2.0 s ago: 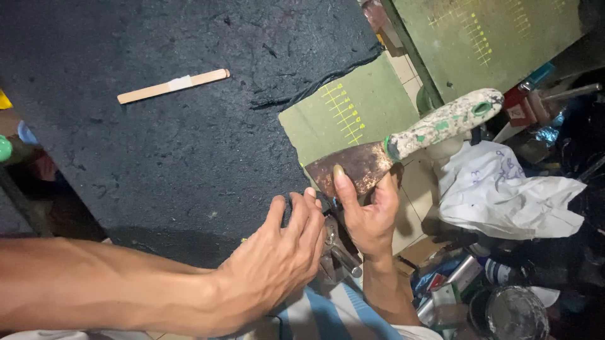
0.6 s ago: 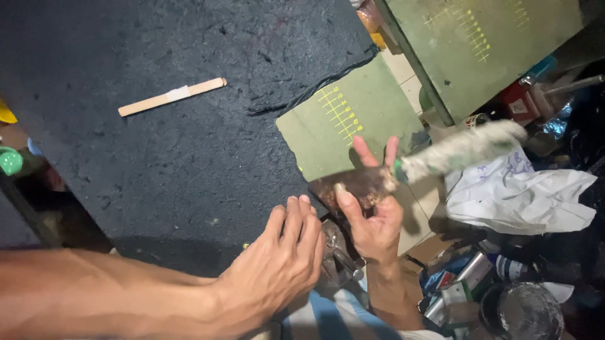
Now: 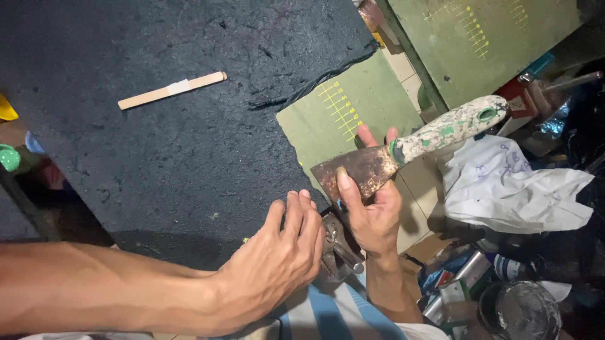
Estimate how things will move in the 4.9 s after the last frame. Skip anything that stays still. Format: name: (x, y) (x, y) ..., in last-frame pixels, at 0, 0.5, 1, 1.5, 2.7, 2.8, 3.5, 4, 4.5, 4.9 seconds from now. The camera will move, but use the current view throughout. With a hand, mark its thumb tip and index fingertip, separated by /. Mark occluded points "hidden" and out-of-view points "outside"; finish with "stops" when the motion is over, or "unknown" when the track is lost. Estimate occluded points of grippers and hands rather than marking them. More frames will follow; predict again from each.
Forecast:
paint scraper with rusty blade and white-green handle: (405, 149) (403, 151) (402, 148) (407, 155) (406, 148) (407, 150) (495, 184) (432, 143) (429, 128) (438, 107)
left hand: (307, 236)/(311, 201) (309, 235)/(312, 203) (308, 235)/(311, 204) (304, 235)/(311, 204) (310, 233)/(312, 201) (310, 233)/(312, 199) (307, 223)/(314, 186) (320, 100)/(308, 66) (359, 90)/(369, 20) (358, 83)/(366, 31)
right hand: (343, 175)/(341, 171) (345, 184)/(343, 194) (345, 175)/(341, 172) (346, 185)/(343, 188) (345, 176)/(355, 145) (346, 178)/(351, 152) (407, 186)/(428, 159) (406, 130)/(378, 94) (396, 106)/(386, 85) (395, 102)/(389, 79)

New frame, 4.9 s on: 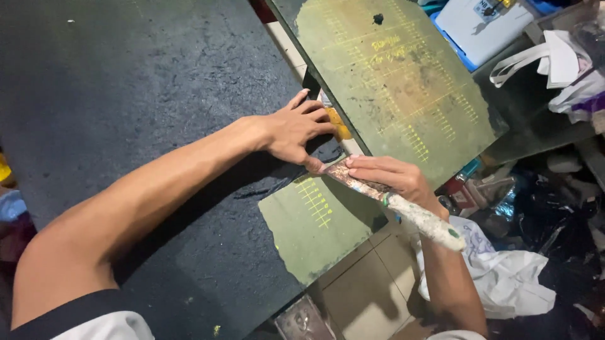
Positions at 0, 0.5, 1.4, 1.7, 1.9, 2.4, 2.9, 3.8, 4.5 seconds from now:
paint scraper with rusty blade and white-green handle: (392, 201) (381, 203) (379, 212) (378, 205) (377, 202) (383, 206) (392, 208) (391, 197) (388, 193)
left hand: (330, 176)/(336, 136) (327, 169)/(335, 135) (341, 168)/(331, 136) (340, 157)/(333, 141) (341, 157)/(328, 140) (338, 152)/(326, 142) (344, 147)/(325, 140) (341, 134)/(321, 136) (348, 129)/(337, 143)
right hand: (358, 195)/(353, 176) (347, 194)/(345, 177) (361, 214)/(350, 181) (350, 192)/(344, 178) (358, 189)/(341, 169) (368, 200)/(349, 177) (361, 196)/(351, 180) (382, 193)/(354, 169) (367, 197)/(351, 166)

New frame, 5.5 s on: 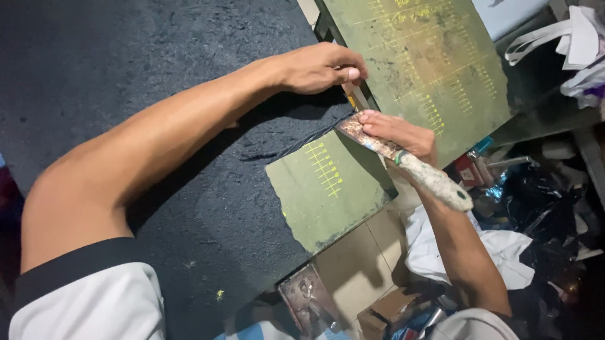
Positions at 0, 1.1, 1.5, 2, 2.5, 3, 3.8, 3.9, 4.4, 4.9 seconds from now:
paint scraper with rusty blade and white-green handle: (405, 160) (421, 159) (406, 158) (405, 175) (392, 184) (386, 175) (400, 173) (400, 169) (401, 176) (407, 171)
left hand: (358, 73)/(364, 80) (355, 78)/(359, 81) (358, 77)/(362, 83) (335, 148)/(354, 72) (330, 143)/(351, 89) (330, 136)/(351, 84) (358, 124)/(351, 86) (354, 121)/(350, 85) (352, 116)/(346, 93) (355, 111)/(350, 89)
right hand: (381, 154)/(365, 128) (387, 156)/(374, 130) (380, 156)/(364, 128) (383, 161)/(366, 141) (368, 167)/(364, 148) (361, 156)/(349, 144) (378, 159)/(365, 145) (372, 155)/(363, 143) (381, 167)/(366, 144) (380, 160)/(371, 142)

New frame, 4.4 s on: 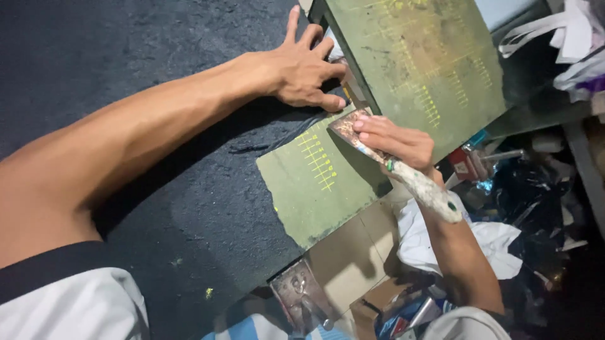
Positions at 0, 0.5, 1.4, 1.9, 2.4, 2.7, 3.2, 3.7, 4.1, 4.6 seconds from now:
paint scraper with rusty blade and white-green handle: (396, 168) (402, 162) (402, 157) (397, 157) (396, 153) (400, 150) (393, 162) (382, 165) stops
left hand: (345, 106)/(339, 82) (349, 101)/(343, 78) (354, 95)/(346, 84) (356, 73)/(351, 71) (332, 136)/(342, 81) (329, 130)/(341, 85) (328, 115)/(340, 84) (329, 109)/(344, 82) (343, 110)/(344, 81) (339, 99)/(340, 88)
right hand: (375, 159)/(360, 136) (375, 152)/(366, 134) (377, 146)/(365, 129) (368, 144)/(360, 129) (375, 151)/(357, 129) (378, 150)/(362, 124) (365, 149)/(353, 135) (363, 156)/(347, 138) (359, 151)/(343, 139) (360, 155)/(343, 136)

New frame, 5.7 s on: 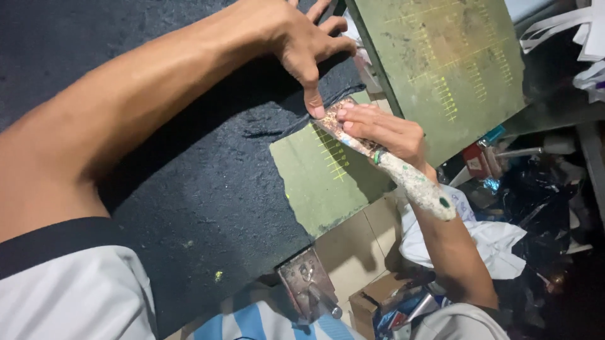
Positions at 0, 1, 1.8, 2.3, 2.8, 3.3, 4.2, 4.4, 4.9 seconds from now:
paint scraper with rusty blade and white-green handle: (383, 160) (378, 166) (388, 179) (342, 195) (333, 201) (323, 203) (336, 204) (327, 198) (330, 199)
left hand: (316, 117)/(354, 46) (306, 144)/(348, 43) (296, 139)/(343, 44) (297, 139)/(335, 42) (295, 133)/(336, 38) (294, 128)/(337, 37) (289, 126)/(334, 37) stops
right hand: (349, 147)/(343, 127) (344, 153)/(337, 136) (359, 179)/(345, 144) (308, 167)/(300, 158) (296, 170)/(292, 161) (294, 170)/(285, 158) (309, 169)/(301, 162) (300, 161)/(292, 154) (303, 166)/(297, 161)

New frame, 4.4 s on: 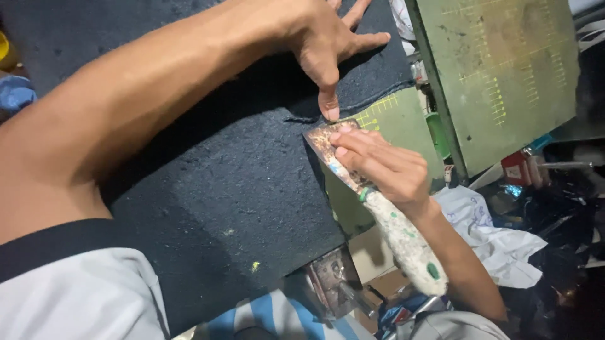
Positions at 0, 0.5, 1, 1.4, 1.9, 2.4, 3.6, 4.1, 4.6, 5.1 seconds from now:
paint scraper with rusty blade and white-green handle: (371, 198) (375, 200) (378, 198) (373, 202) (369, 196) (364, 193) (366, 193) (382, 152) (406, 211) (388, 198)
left hand: (331, 121)/(387, 29) (329, 119)/(387, 29) (330, 118)/(386, 32) (326, 113)/(387, 30) (329, 110)/(389, 30) (330, 115)/(386, 33) (329, 106)/(386, 30) (355, 106)/(387, 26) (329, 135)/(385, 30) (351, 131)/(387, 32)
right hand: (345, 157)/(338, 150) (349, 164)/(342, 158) (349, 159)/(344, 154) (348, 168)/(343, 160) (348, 159)/(342, 149) (339, 155)/(335, 145) (345, 155)/(336, 149) (334, 135)/(339, 125) (386, 168)/(378, 161) (402, 161)/(371, 151)

